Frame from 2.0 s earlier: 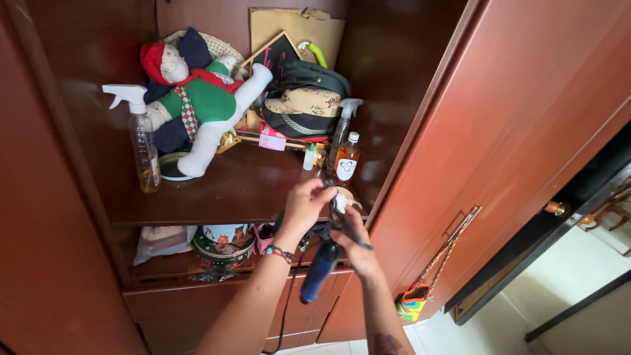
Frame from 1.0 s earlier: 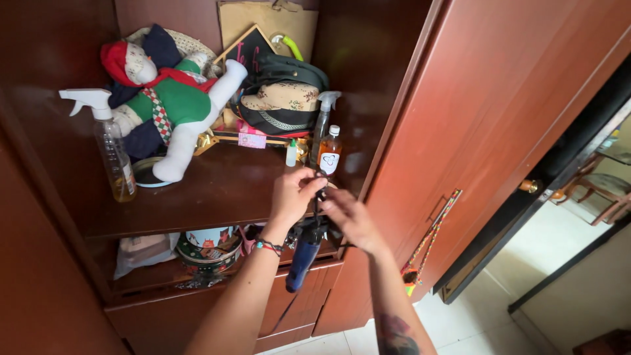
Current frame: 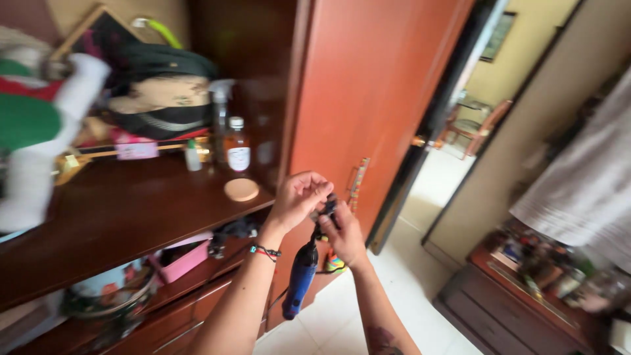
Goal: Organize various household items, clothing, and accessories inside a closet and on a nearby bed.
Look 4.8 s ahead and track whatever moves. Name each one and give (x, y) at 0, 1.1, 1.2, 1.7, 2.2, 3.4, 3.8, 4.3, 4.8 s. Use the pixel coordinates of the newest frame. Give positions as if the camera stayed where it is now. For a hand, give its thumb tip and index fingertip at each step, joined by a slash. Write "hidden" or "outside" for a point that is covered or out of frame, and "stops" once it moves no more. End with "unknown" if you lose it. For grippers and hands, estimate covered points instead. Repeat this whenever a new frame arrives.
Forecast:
blue corded hair styling tool: (303, 273) (433, 234) (432, 229) (437, 175) (443, 158) (447, 150) (452, 151) (455, 147) (440, 117)
black door with brass knob: (427, 128) (427, 128) (427, 128) (427, 128) (427, 128) (455, 95) (472, 97) (490, 99) (490, 99)
left hand: (328, 186)/(328, 190) (468, 173)/(463, 172) (467, 169)/(463, 168) (460, 122)/(457, 120) (455, 116)/(451, 115) (449, 116)/(444, 115) (456, 117)/(452, 117) (462, 109)/(457, 109) (450, 70)/(446, 71)
right hand: (319, 220)/(322, 208) (464, 192)/(464, 186) (468, 188)/(467, 182) (463, 141)/(461, 140) (462, 123)/(457, 125) (445, 130)/(445, 114) (461, 131)/(468, 115) (460, 123)/(456, 115) (440, 91)/(445, 80)

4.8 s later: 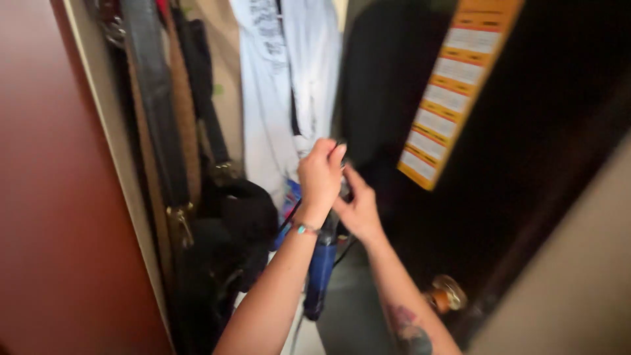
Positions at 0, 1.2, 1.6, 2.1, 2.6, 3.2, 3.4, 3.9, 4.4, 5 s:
blue corded hair styling tool: (321, 266) (220, 126) (197, 117) (191, 107) (191, 104) (189, 93) (183, 87) (173, 82) (175, 91) (165, 86)
left hand: (342, 146)/(335, 147) outside outside outside outside outside outside outside outside outside
right hand: (329, 194)/(343, 167) (186, 8)/outside outside outside outside outside outside outside outside outside

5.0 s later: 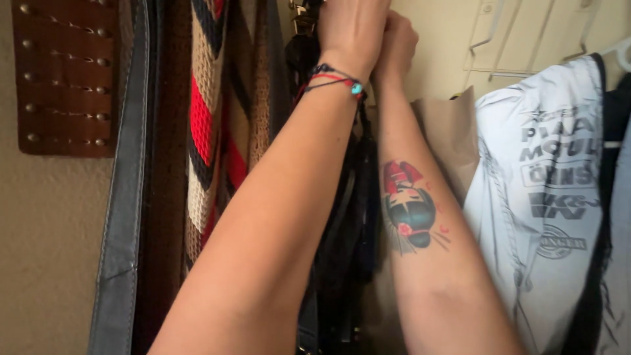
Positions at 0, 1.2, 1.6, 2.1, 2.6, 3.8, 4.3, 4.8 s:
left hand: (367, 4)/(368, 7) (352, 55)/(353, 52) (357, 51)/(351, 28) (379, 115)/(370, 85) (422, 206)/(414, 167) outside outside outside
right hand: (375, 13)/(378, 23) (363, 69)/(368, 37) (368, 30)/(363, 21) (378, 102)/(381, 77) (399, 192)/(414, 167) outside outside outside

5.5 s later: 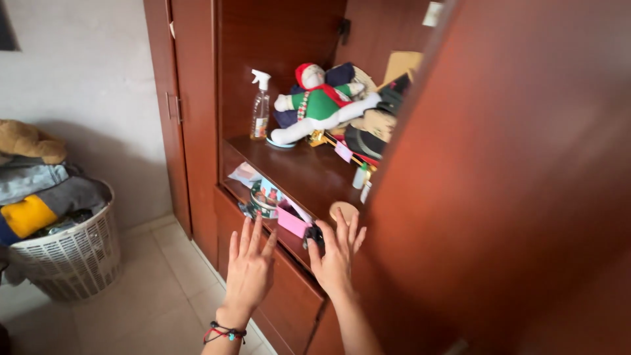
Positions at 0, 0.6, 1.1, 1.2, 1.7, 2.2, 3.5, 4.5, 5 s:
snowman plush doll in green and red: (319, 105) (319, 105) (319, 105) (319, 105) (324, 110) (323, 100) (299, 148) outside hidden
left hand: (266, 258)/(274, 227) (253, 181)/(264, 157) (285, 153)/(295, 139) (289, 150)/(300, 137) (292, 162)/(302, 151) (293, 157)/(300, 142) (284, 166)/(300, 145) outside outside
right hand: (312, 240)/(318, 223) (281, 173)/(287, 161) (302, 149)/(308, 138) (309, 137)/(316, 126) (318, 132)/(345, 108) (324, 122)/(338, 100) (292, 168)/(331, 170) outside unknown

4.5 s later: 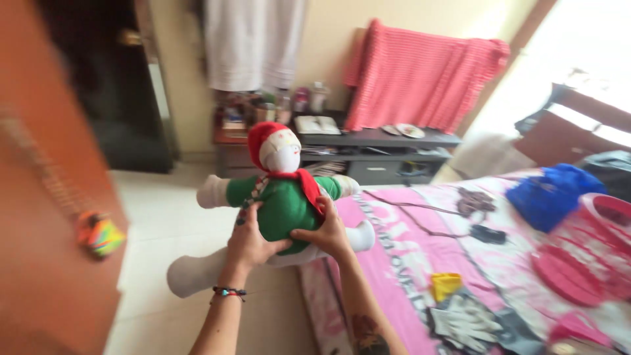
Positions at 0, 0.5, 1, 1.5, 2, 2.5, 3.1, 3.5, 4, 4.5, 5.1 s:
snowman plush doll in green and red: (283, 207) (381, 208) (382, 227) hidden hidden hidden hidden hidden hidden hidden hidden
left hand: (291, 245)/(260, 203) (380, 235)/(364, 209) (313, 225)/(307, 204) (73, 301)/(45, 283) outside outside unknown
right hand: (294, 234)/(317, 197) (382, 226)/(399, 205) (315, 212)/(317, 194) (73, 272)/(56, 249) outside outside unknown

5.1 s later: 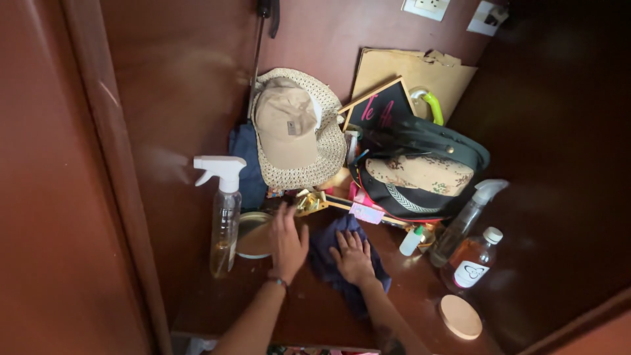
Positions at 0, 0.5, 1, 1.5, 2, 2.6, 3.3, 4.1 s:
navy blue cloth: (343, 258) (339, 254) (337, 251) (335, 254) (341, 249) (367, 216) (347, 202) (463, 271)
left hand: (304, 224)/(290, 205) (264, 185)/(239, 179) (268, 189)/(242, 179) (271, 199)/(246, 176) (330, 242)/(315, 224) (367, 224)/(363, 178) (341, 207)/(345, 200) (455, 261)/(453, 242)
right hand: (331, 251)/(340, 233) (331, 248)/(340, 231) (330, 248)/(340, 231) (330, 247)/(339, 229) (349, 241)/(366, 230) (380, 201)/(382, 182) (348, 242)/(357, 220) (478, 299)/(502, 286)

